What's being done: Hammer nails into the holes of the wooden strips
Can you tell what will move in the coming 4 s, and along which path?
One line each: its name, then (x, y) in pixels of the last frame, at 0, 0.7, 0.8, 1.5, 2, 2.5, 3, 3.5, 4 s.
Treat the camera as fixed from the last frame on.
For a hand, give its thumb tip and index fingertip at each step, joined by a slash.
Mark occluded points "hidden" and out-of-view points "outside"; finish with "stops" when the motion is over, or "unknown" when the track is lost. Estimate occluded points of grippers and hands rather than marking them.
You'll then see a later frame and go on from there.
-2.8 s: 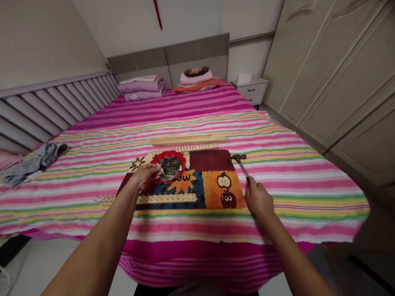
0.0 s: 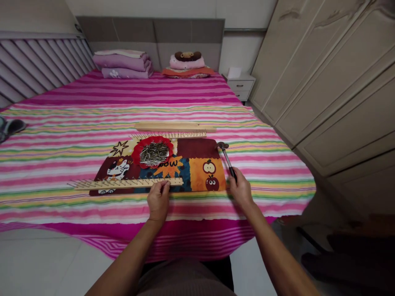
claw hammer with black grip: (230, 166) (185, 202) (184, 204) (223, 161) (225, 166) stops
small steel nail: hidden hidden hidden hidden hidden hidden (146, 163) (153, 174) (169, 182)
left hand: (168, 182)/(168, 183) (168, 183)/(171, 185) (168, 183)/(171, 185) (167, 183)/(171, 183) (145, 164)/(145, 164) (158, 161)/(154, 161) (148, 164)/(144, 161) (154, 177)/(151, 171) (172, 183)/(168, 181)
right hand: (231, 176)/(230, 168) (193, 218)/(185, 201) (191, 219)/(184, 201) (224, 170)/(223, 161) (227, 174)/(227, 167) stops

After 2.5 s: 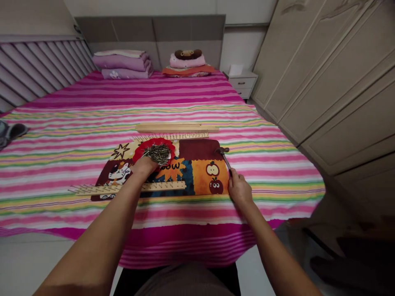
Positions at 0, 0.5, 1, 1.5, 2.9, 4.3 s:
claw hammer with black grip: (230, 168) (229, 168) (229, 168) (230, 168) (211, 197) (235, 162)
small steel nail: hidden (147, 168) (155, 180) (172, 187) (176, 183) hidden
left hand: (160, 164)/(156, 165) (150, 169)/(146, 165) (156, 183)/(153, 177) (175, 189)/(170, 185) (177, 185)/(179, 186) (177, 187)/(179, 188)
right hand: (231, 177)/(231, 169) (230, 177)/(231, 169) (230, 178)/(231, 169) (230, 178)/(231, 168) (219, 214)/(214, 198) (236, 171)/(236, 163)

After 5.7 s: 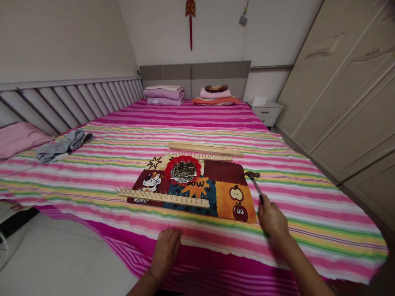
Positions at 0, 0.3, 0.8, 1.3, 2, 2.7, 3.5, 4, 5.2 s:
claw hammer with black grip: (260, 193) (260, 193) (260, 193) (261, 193) (260, 192) (262, 193) (263, 194) (262, 194) (234, 231)
small steel nail: hidden hidden hidden hidden hidden (196, 197) (204, 201) (204, 200) hidden
left hand: (180, 236)/(183, 234) (180, 236)/(183, 234) (174, 182)/(175, 181) (179, 180)/(180, 180) (180, 180)/(181, 181) (198, 200)/(192, 199) (206, 202)/(203, 204) (205, 202)/(204, 203) (206, 204)/(208, 206)
right hand: (261, 202)/(262, 195) (261, 202)/(262, 195) (262, 202)/(262, 195) (262, 202)/(262, 195) (262, 203)/(262, 194) (262, 203)/(263, 194) (263, 204)/(263, 194) (264, 204)/(263, 194) (243, 249)/(234, 232)

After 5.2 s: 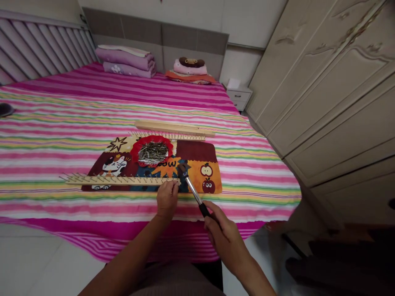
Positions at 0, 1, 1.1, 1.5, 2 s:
claw hammer with black grip: (199, 202) (229, 174) stops
left hand: (177, 183)/(179, 184) (175, 185)/(178, 186) (176, 185)/(178, 185) (175, 188)/(177, 182) (161, 228)/(167, 225)
right hand: (207, 216)/(201, 203) (231, 180)/(232, 176) (230, 181)/(231, 176) (225, 198)/(224, 189) (206, 206)/(202, 195)

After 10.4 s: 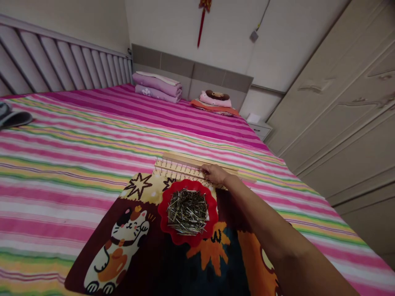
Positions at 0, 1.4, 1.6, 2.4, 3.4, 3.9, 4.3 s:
wooden strip studded with nails: (199, 174) (204, 182) stops
wooden strip with empty holes: hidden outside outside outside outside outside (193, 287)
right hand: (206, 176)/(201, 174) outside outside unknown

